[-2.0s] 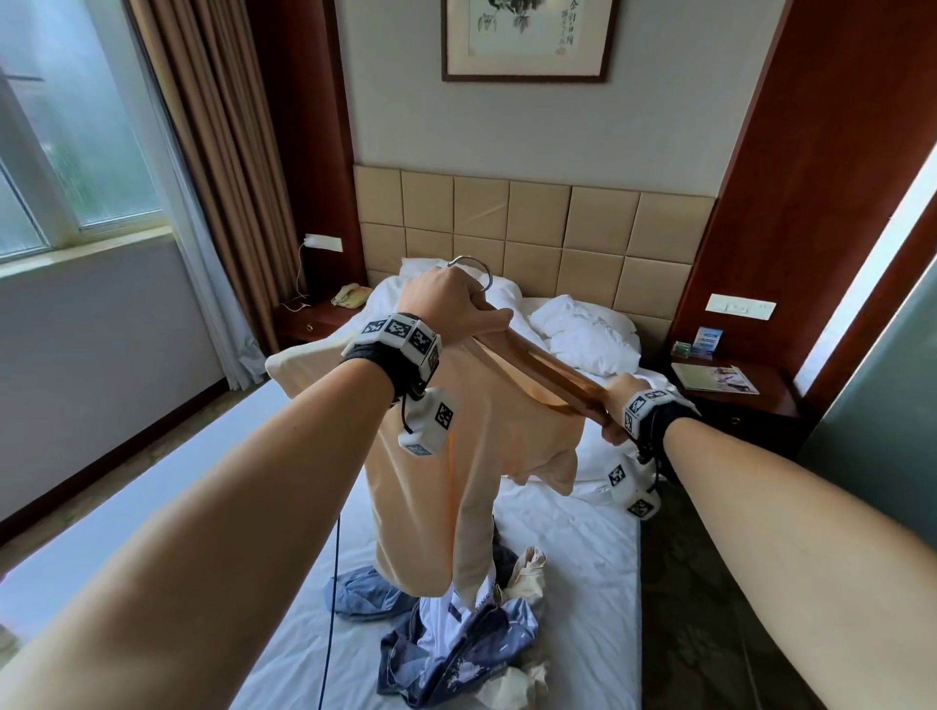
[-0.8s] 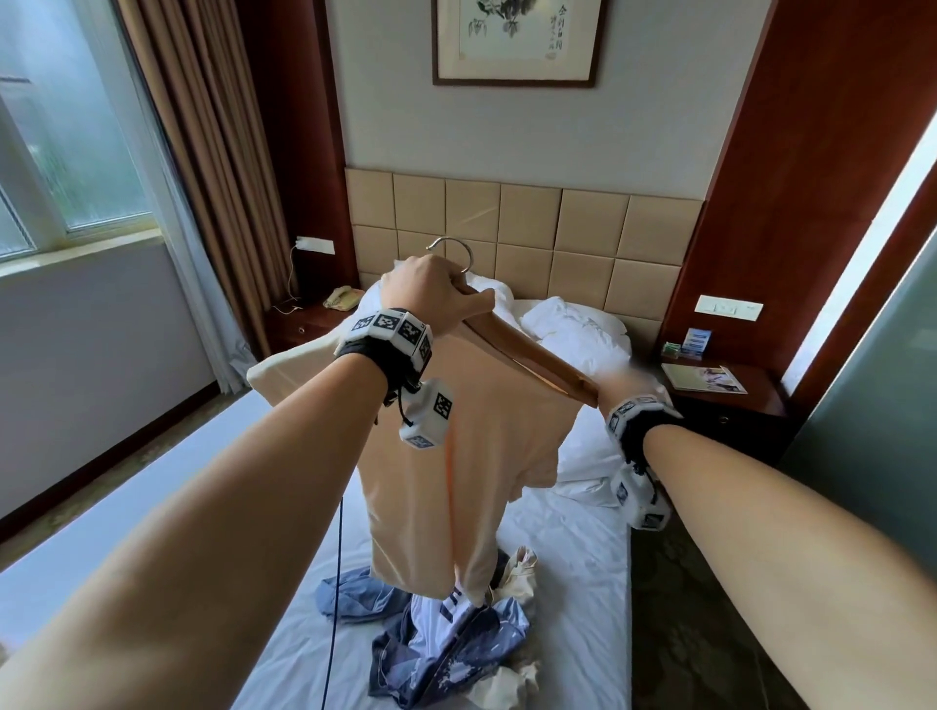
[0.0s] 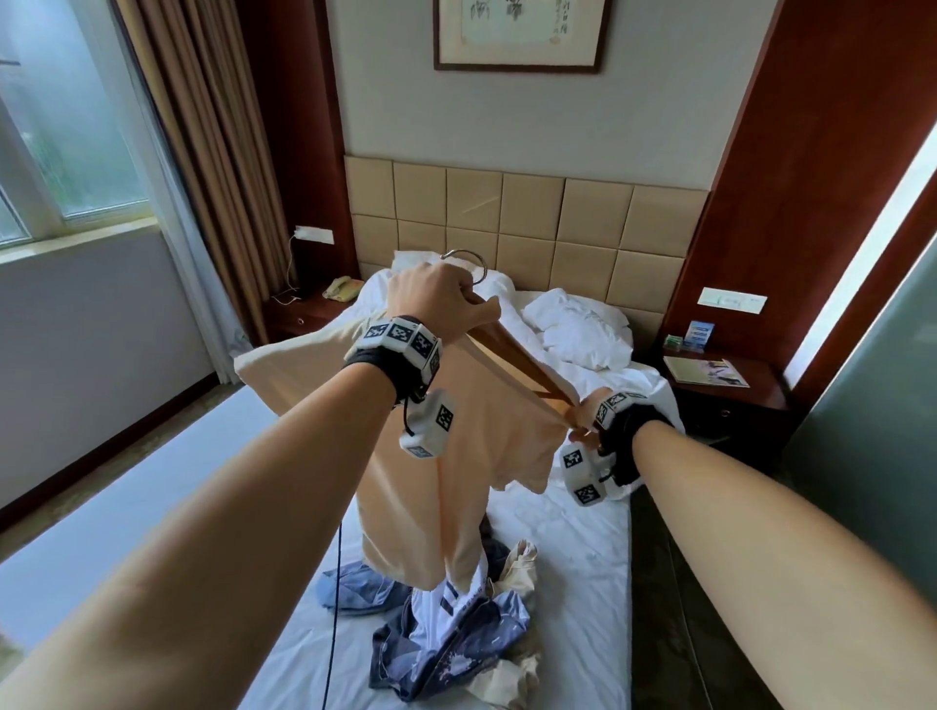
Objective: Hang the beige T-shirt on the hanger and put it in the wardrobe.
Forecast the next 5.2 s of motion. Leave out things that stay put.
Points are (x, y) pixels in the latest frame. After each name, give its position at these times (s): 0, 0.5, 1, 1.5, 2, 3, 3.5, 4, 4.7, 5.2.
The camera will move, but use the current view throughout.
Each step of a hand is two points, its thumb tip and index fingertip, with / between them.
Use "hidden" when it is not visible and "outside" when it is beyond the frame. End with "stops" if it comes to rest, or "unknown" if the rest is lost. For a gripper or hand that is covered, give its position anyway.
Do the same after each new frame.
beige T-shirt: (436, 457) (449, 465) (480, 449) (524, 412) (631, 448) (751, 593) (725, 588) (729, 585) (734, 602) (715, 576)
wooden hanger: (468, 319) (468, 340) (507, 281) (598, 181) (770, 168) outside outside (875, 217) (755, 243) (759, 219)
left hand: (491, 300)/(456, 308) (499, 326)/(460, 333) (494, 272)/(473, 299) (520, 192)/(518, 219) (515, 216)/(512, 235) (641, 240)/(642, 274) (561, 275)/(548, 298) (821, 227)/(764, 247) (818, 192)/(745, 254) (813, 158)/(742, 239)
right hand: (568, 418)/(576, 419) (518, 357)/(532, 366) (516, 314)/(524, 304) (577, 206)/(605, 168) (764, 201)/(789, 153) outside outside (853, 262)/(876, 206) (879, 329)/(851, 322) (936, 290)/(901, 295)

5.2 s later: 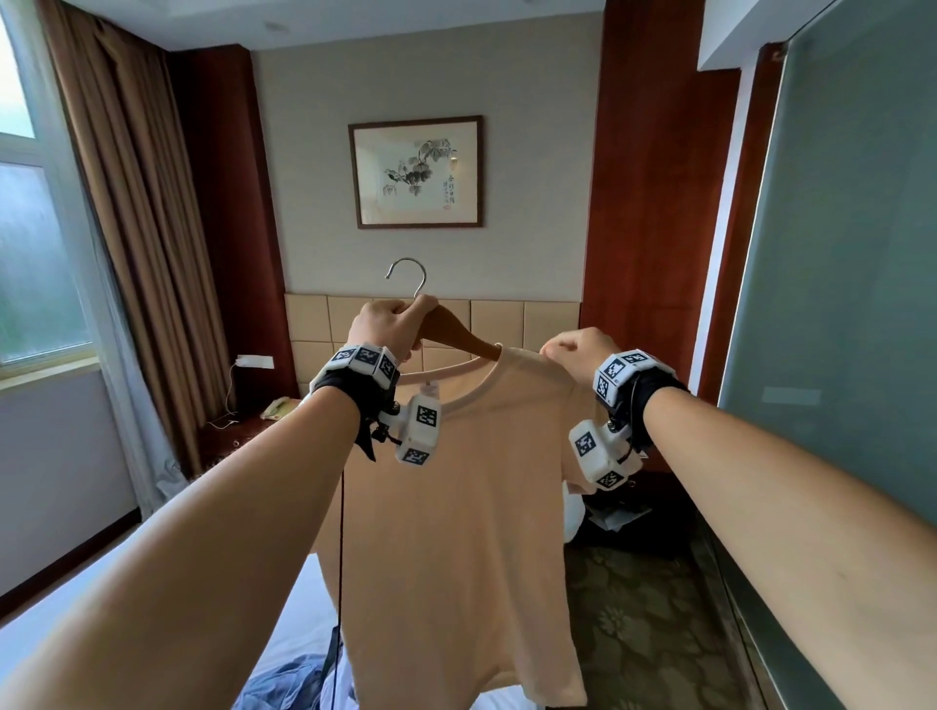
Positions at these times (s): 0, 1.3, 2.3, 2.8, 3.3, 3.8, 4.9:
beige T-shirt: (454, 527) (462, 542) (394, 510) (512, 555) outside hidden hidden
wooden hanger: (425, 321) (449, 325) (429, 328) (584, 348) outside hidden hidden
left hand: (432, 294)/(426, 330) (461, 298)/(450, 330) (431, 309)/(433, 329) (498, 353)/(504, 362) outside/(931, 523) unknown
right hand: (550, 349)/(542, 353) (473, 357)/(476, 346) (442, 352)/(456, 335) (583, 378)/(604, 367) outside unknown

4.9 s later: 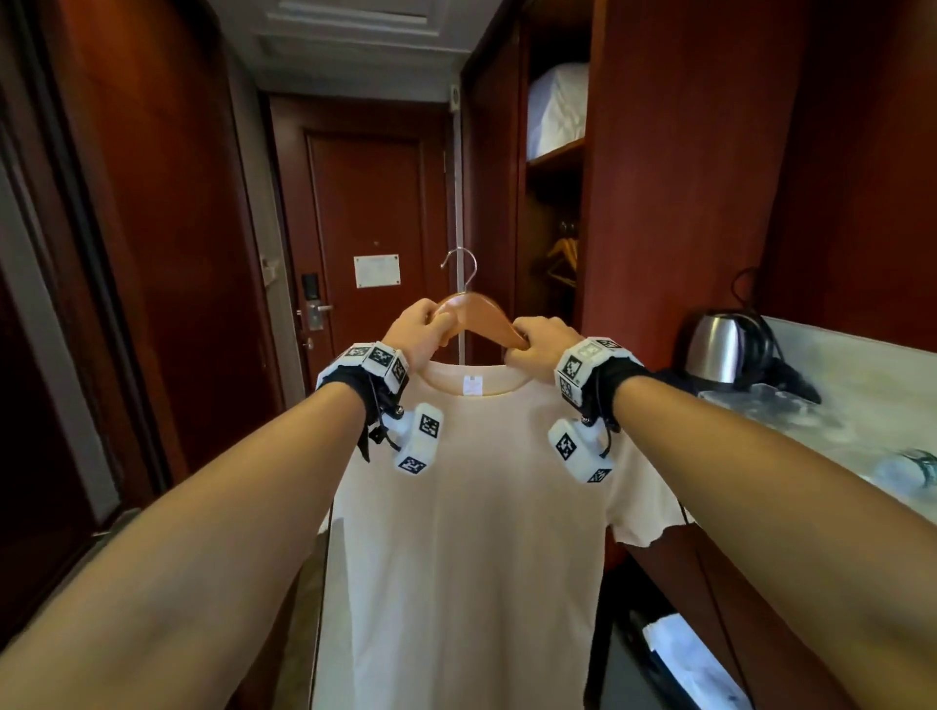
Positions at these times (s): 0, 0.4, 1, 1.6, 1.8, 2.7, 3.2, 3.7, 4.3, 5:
beige T-shirt: (476, 542) (496, 414) (518, 361) (574, 343) (589, 342) (600, 333) (600, 322) (596, 316) (592, 317) (635, 391)
wooden hanger: (468, 312) (489, 275) (542, 270) (591, 270) (603, 270) (624, 271) (614, 252) (605, 239) (605, 240) hidden
left hand: (458, 314)/(450, 327) (465, 283)/(462, 278) (504, 266)/(506, 270) (557, 256)/(558, 261) (574, 256)/(578, 258) (617, 272)/(617, 270) (599, 258)/(600, 258) (587, 226)/(586, 219) (579, 228)/(578, 225) (582, 231)/(586, 226)
right hand: (508, 355)/(509, 354) (504, 295)/(512, 285) (545, 284)/(558, 275) (588, 283)/(602, 282) (603, 277)/(615, 280) (623, 270)/(634, 279) (613, 250)/(627, 256) (609, 235)/(619, 240) (602, 234)/(618, 233) (590, 242)/(600, 243)

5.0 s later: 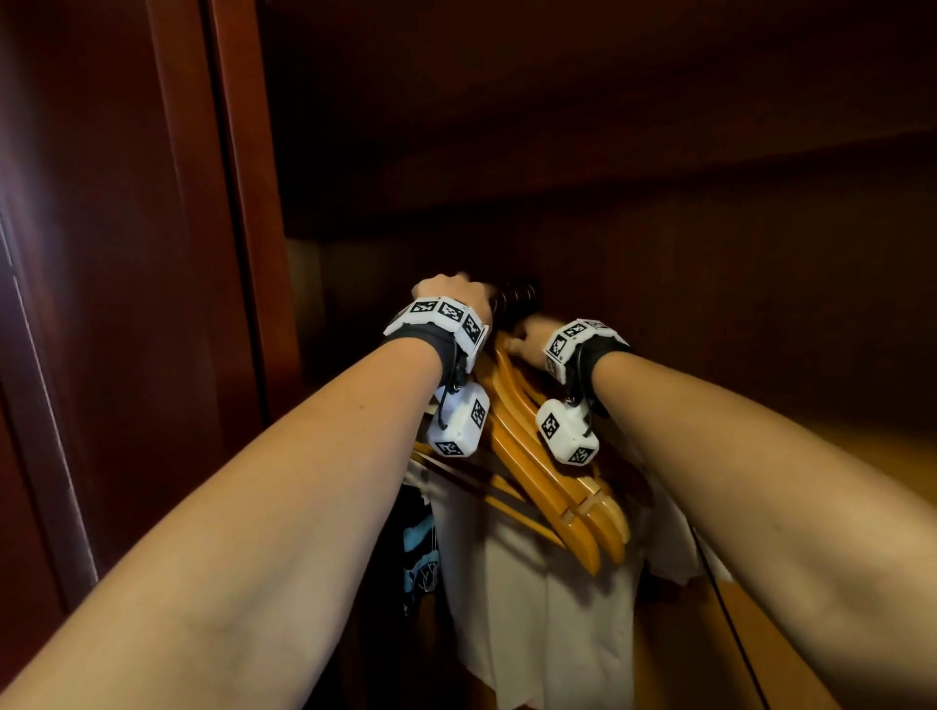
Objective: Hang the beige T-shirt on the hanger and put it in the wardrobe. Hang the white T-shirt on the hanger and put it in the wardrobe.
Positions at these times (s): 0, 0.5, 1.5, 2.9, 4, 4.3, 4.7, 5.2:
wooden hanger: (512, 344) (518, 335) (663, 379) hidden hidden hidden hidden hidden
left hand: (483, 312)/(483, 297) (479, 309)/(481, 293) (648, 375)/(650, 348) unknown
right hand: (504, 342)/(520, 341) (518, 323)/(533, 327) (678, 398)/(685, 366) unknown

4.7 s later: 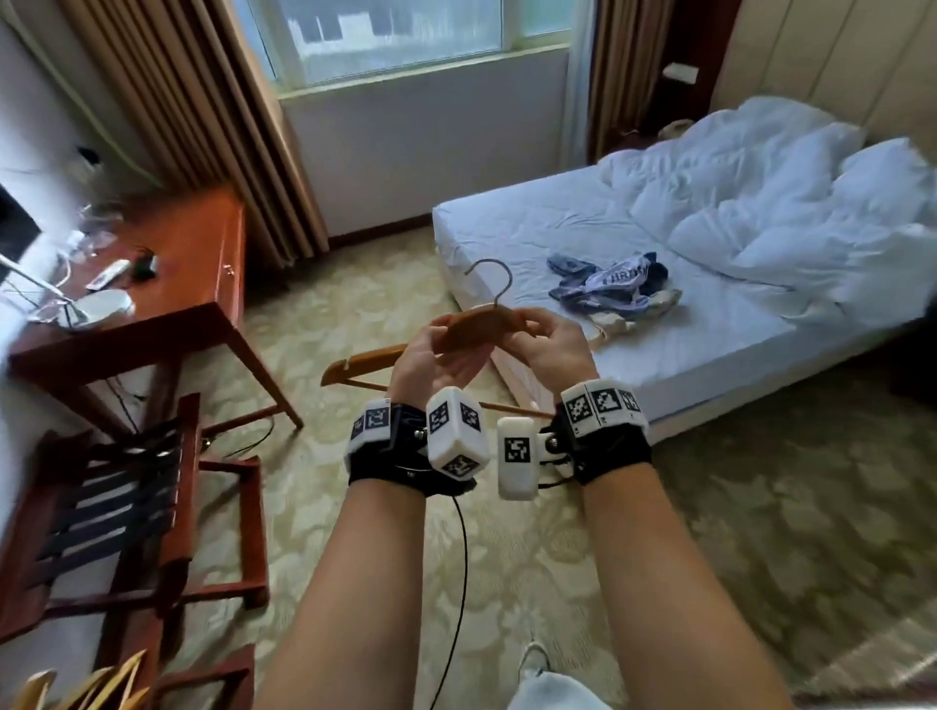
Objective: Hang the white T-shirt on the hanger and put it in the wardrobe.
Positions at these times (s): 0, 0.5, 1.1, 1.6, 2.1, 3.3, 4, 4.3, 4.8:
wooden hanger: (486, 324) (527, 197) (624, 182) (664, 212) (665, 245) (658, 233) (670, 152) (677, 106) (656, 15)
white printed T-shirt with dark hem: (615, 281) (615, 281) (615, 281) (615, 281) (620, 281) (613, 279) (604, 221) (612, 189) (617, 135)
left hand: (450, 333)/(458, 322) (504, 194)/(509, 192) (580, 178)/(582, 179) (596, 225)/(598, 227) (606, 260)/(603, 262) (609, 244)/(610, 247) (642, 149)/(642, 141) (649, 94)/(656, 102) (628, 9)/(641, 16)
right hand: (495, 338)/(498, 318) (527, 205)/(525, 203) (619, 176)/(618, 181) (654, 212)/(660, 215) (656, 241)/(663, 249) (649, 236)/(650, 234) (659, 153)/(665, 152) (668, 105)/(674, 104) (635, 29)/(653, 12)

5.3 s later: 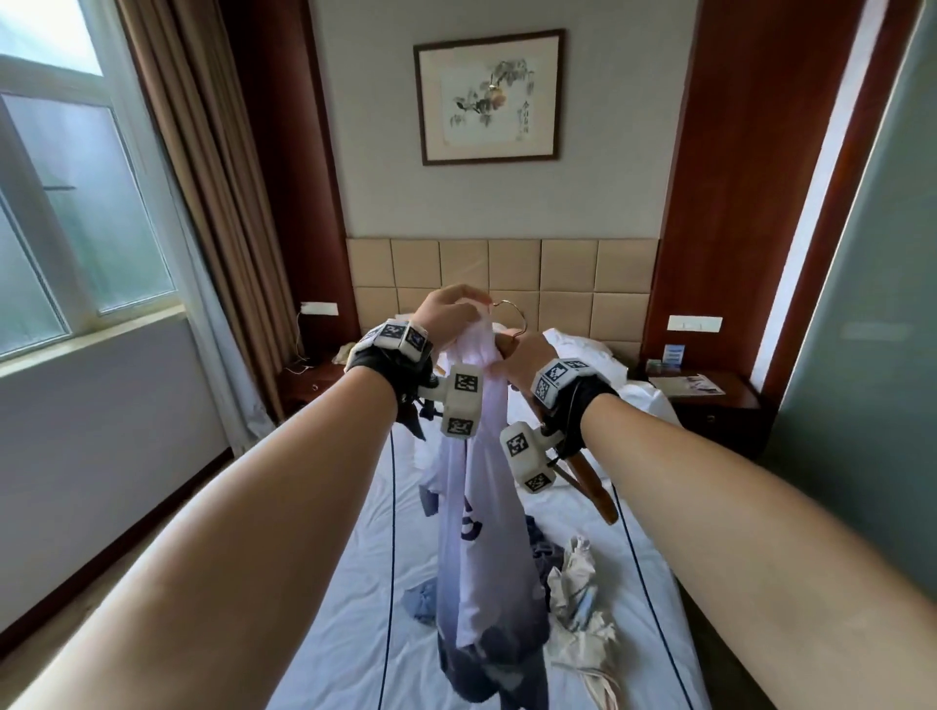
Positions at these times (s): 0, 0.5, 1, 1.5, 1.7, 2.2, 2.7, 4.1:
wooden hanger: (505, 344) (465, 348) (459, 324) (481, 311) (490, 314) (481, 301) (445, 311) (413, 330)
white printed T-shirt with dark hem: (483, 520) (416, 513) (408, 496) (362, 493) (338, 488) (336, 461) (440, 469) (408, 468)
left hand: (470, 317)/(490, 307) (415, 346)/(393, 360) (391, 330)/(388, 340) (358, 335)/(348, 334) (342, 327)/(331, 330) (342, 305)/(349, 323) (441, 287)/(435, 311) (437, 325)/(405, 334)
right hand: (482, 374)/(494, 367) (451, 388)/(457, 364) (428, 330)/(450, 336) (476, 284)/(474, 320) (488, 288)/(483, 321) (481, 273)/(480, 308) (433, 273)/(436, 317) (425, 375)/(424, 355)

